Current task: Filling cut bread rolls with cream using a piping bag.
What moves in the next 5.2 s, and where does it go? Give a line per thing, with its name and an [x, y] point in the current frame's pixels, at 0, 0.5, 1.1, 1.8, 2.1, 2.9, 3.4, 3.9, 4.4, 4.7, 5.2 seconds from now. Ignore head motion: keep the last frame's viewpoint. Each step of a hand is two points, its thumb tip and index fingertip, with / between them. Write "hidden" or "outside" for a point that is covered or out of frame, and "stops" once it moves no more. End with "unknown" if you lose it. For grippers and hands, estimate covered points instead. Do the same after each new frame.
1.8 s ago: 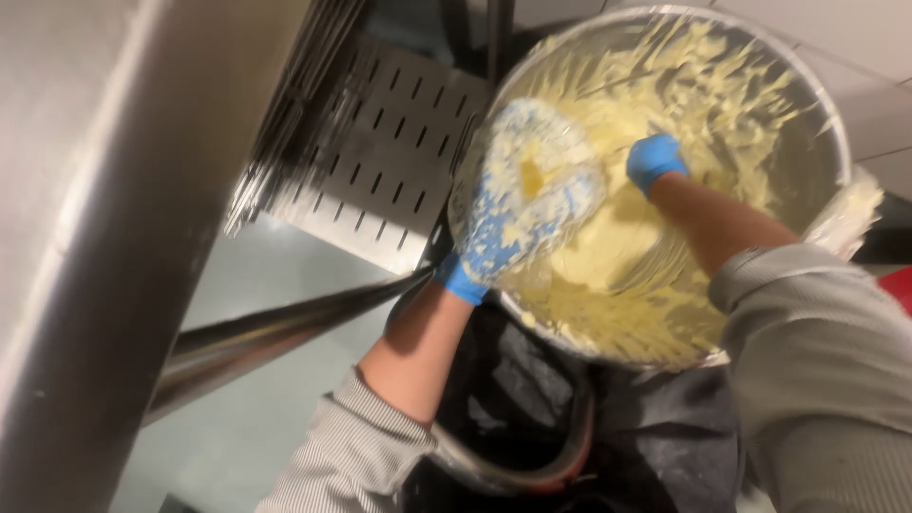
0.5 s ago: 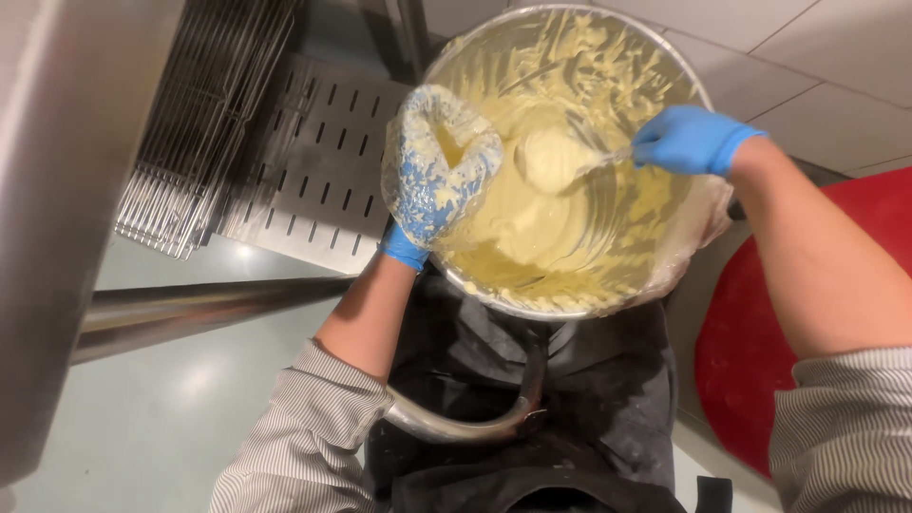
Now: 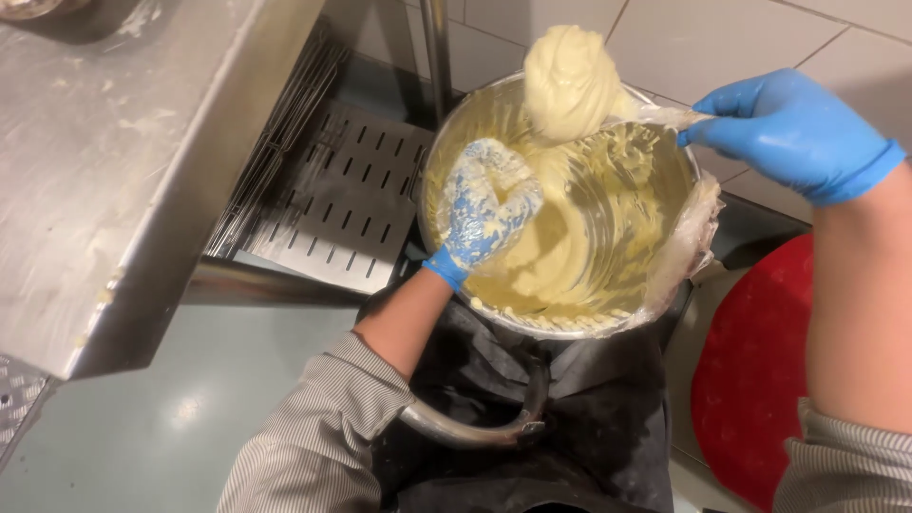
clear piping bag of cream: [489, 197] [490, 188] [490, 196] [475, 187] [483, 196] [487, 191] [475, 186] [485, 194] [495, 183] [506, 186] [515, 184]
cream-covered spoon: [606, 103] [523, 159] [581, 171] [643, 173] [564, 211] [600, 160] [636, 109] [532, 186] [602, 168] hidden hidden
left hand: [535, 194]/[516, 166] [523, 177]/[522, 162] [521, 183]/[503, 148] [510, 193]/[496, 159] [512, 211]/[507, 188] [512, 208]/[504, 182] [513, 188]/[503, 157] [497, 181]/[482, 153] [517, 198]/[522, 165] [512, 199]/[517, 170] [521, 210]/[518, 178]
right hand: [693, 134]/[687, 127] [586, 223]/[582, 204] [678, 258]/[657, 218] [737, 201]/[728, 204] [594, 225]/[597, 228] [573, 281]/[585, 285] [733, 152]/[719, 147] [604, 267]/[577, 223] [668, 190]/[676, 191] [592, 224]/[596, 225] [573, 211]/[582, 220]

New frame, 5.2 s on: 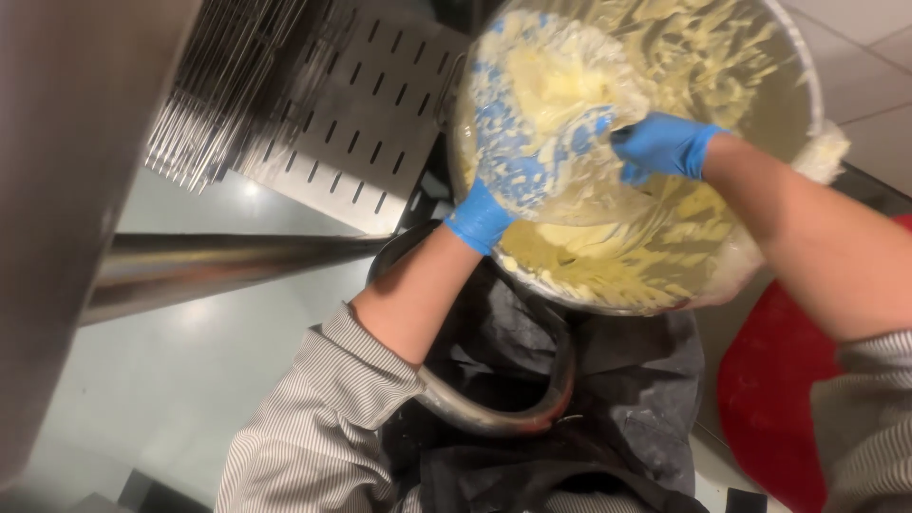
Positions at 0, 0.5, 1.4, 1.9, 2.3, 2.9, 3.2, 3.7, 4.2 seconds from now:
clear piping bag of cream: [553, 114] [577, 112] [612, 134] [635, 148] [720, 181] [796, 244] [800, 290] [850, 305] outside
left hand: [557, 147]/[557, 106] [585, 140]/[576, 76] [553, 113]/[564, 93] [612, 167]/[610, 120] [559, 97]/[555, 55] [561, 105]/[557, 74] [557, 105]/[554, 78] [593, 186]/[589, 170] unknown
right hand: [612, 146]/[619, 158] [683, 105]/[653, 91] [612, 151]/[595, 118] [594, 149]/[589, 126] [739, 153]/[710, 149] [877, 219]/[831, 251] [834, 269]/[805, 293] outside outside

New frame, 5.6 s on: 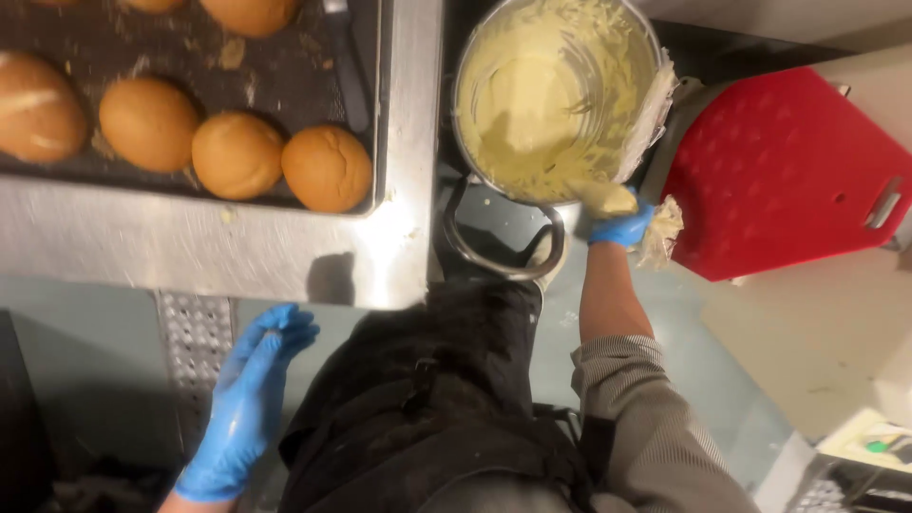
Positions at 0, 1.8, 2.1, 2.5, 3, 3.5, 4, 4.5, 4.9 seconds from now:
clear piping bag of cream: [623, 209] hidden [646, 331] [573, 305] [494, 284] [404, 298] [358, 284] [342, 277] [353, 281]
cut bread roll: hidden [48, 221] [321, 259] [326, 252] [323, 257] [325, 253] [342, 241] [342, 238] [297, 258]
left hand: [274, 332]/[292, 307] [74, 264]/[38, 183] [317, 290]/[322, 231] [327, 303]/[320, 259] [324, 306]/[313, 259] [319, 311]/[311, 256] [315, 273]/[310, 246] [314, 273]/[311, 251] [262, 270]/[284, 243]

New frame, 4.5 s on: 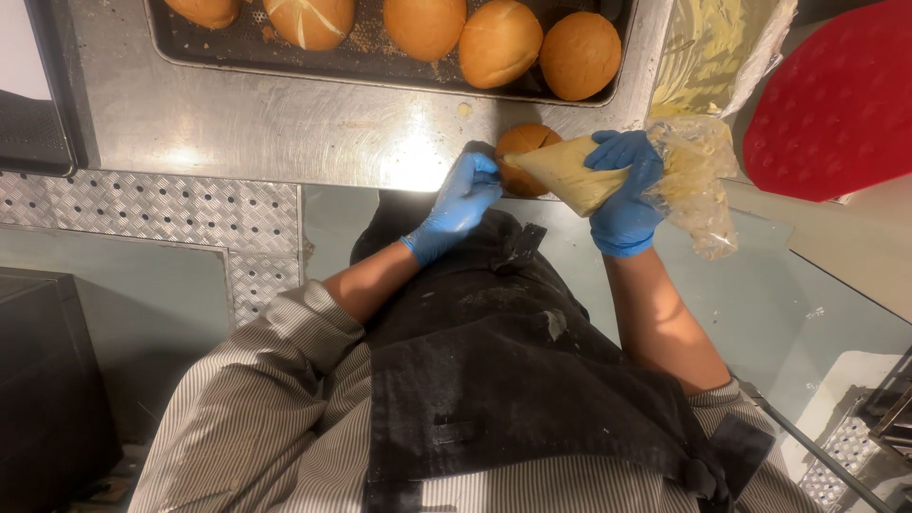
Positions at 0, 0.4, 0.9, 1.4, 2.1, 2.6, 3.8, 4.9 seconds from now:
clear piping bag of cream: [601, 172] [601, 180] [602, 184] [602, 180] [624, 187] [605, 182] [598, 175] [698, 174]
left hand: [495, 190]/[494, 170] [485, 173]/[510, 148] [505, 208]/[510, 165] [494, 181]/[522, 157] [503, 213]/[514, 165] [492, 179]/[521, 140] [487, 198]/[502, 161] [493, 202]/[506, 157]
right hand: [643, 150]/[618, 166] [637, 162]/[613, 178] [636, 166]/[613, 180] [652, 145]/[624, 165] [685, 172]/[649, 185] [643, 167]/[619, 173] [632, 160]/[614, 169] [791, 144]/[760, 148]

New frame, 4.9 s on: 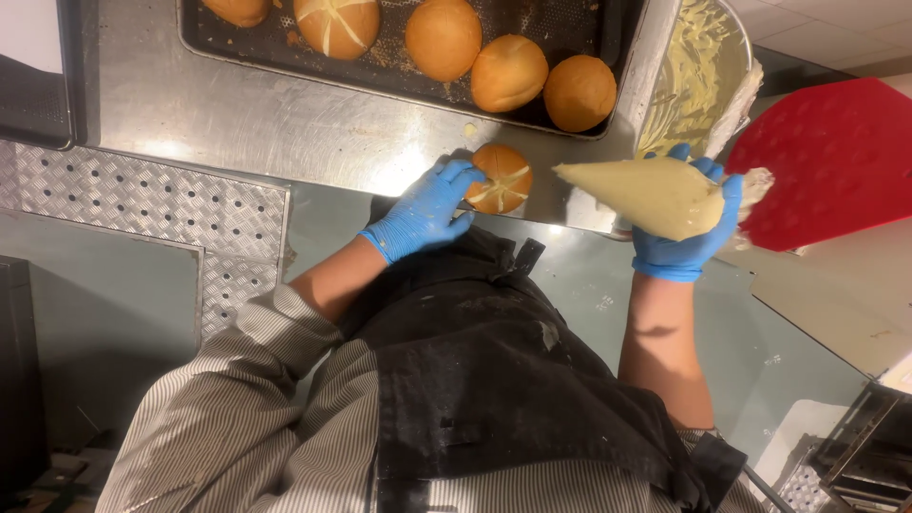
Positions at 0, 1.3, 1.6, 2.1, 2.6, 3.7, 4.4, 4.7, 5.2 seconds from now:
clear piping bag of cream: [658, 197] [593, 191] [633, 208] [571, 199] [593, 196] [623, 230] [524, 259] [514, 272] [517, 326]
cut bread roll: [497, 178] [493, 180] [489, 185] [510, 171] [505, 164] [228, 76] [211, 86] [241, 71] [241, 71]
cut bread roll: [237, 9] [237, 9] [237, 9] [237, 9] [237, 9] [237, 9] [237, 9] outside [317, 154]
left hand: [468, 217]/[481, 174] [452, 195]/[479, 163] [450, 211]/[475, 180] [471, 213]/[484, 166] [474, 186]/[480, 175] [165, 79]/[202, 58] [143, 53]/[172, 47] outside [263, 196]/[279, 111]
right hand: [739, 173]/[712, 175] [665, 147]/[637, 175] [731, 177]/[695, 218] [615, 191]/[591, 200] [666, 178]/[632, 187] [694, 238]/[637, 229] [578, 285]/[550, 247] [570, 307]/[545, 256] [582, 358]/[537, 326]

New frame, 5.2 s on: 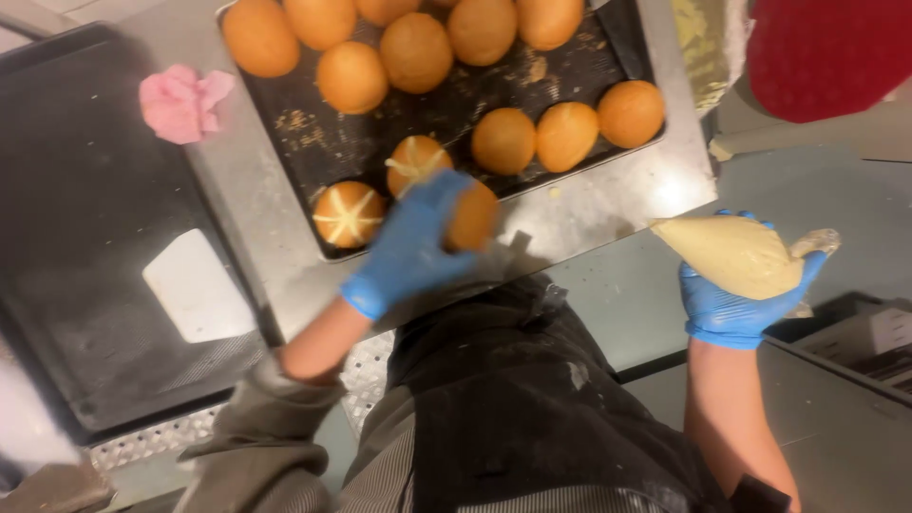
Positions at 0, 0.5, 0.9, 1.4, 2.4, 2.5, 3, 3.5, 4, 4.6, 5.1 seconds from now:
clear piping bag of cream: [737, 256] [848, 195] [764, 159] [741, 156] [704, 160] [710, 163] [697, 162] [709, 164] [700, 166] [751, 152] [709, 168]
cut bread roll: [467, 215] [601, 207] [596, 196] [605, 187] [607, 181] [609, 182] [600, 176] [605, 190] [606, 180] [601, 190] [612, 175]
left hand: [484, 256]/[469, 182] [620, 256]/[622, 202] [628, 241]/[617, 198] [640, 241]/[621, 195] [601, 209]/[615, 175] [603, 216]/[611, 183] [593, 233]/[592, 201] [601, 229]/[614, 188] [610, 239]/[607, 202] [595, 233]/[607, 188] [614, 230]/[610, 183]
right hand: [830, 247]/[764, 243] [847, 175]/[864, 143] [843, 119]/[783, 139] [795, 121]/[730, 125] [718, 134]/[708, 158] [728, 140]/[714, 162] [722, 128]/[708, 153] [729, 129]/[716, 158] [719, 134]/[711, 155] [819, 93]/[792, 131] [736, 131]/[721, 156]

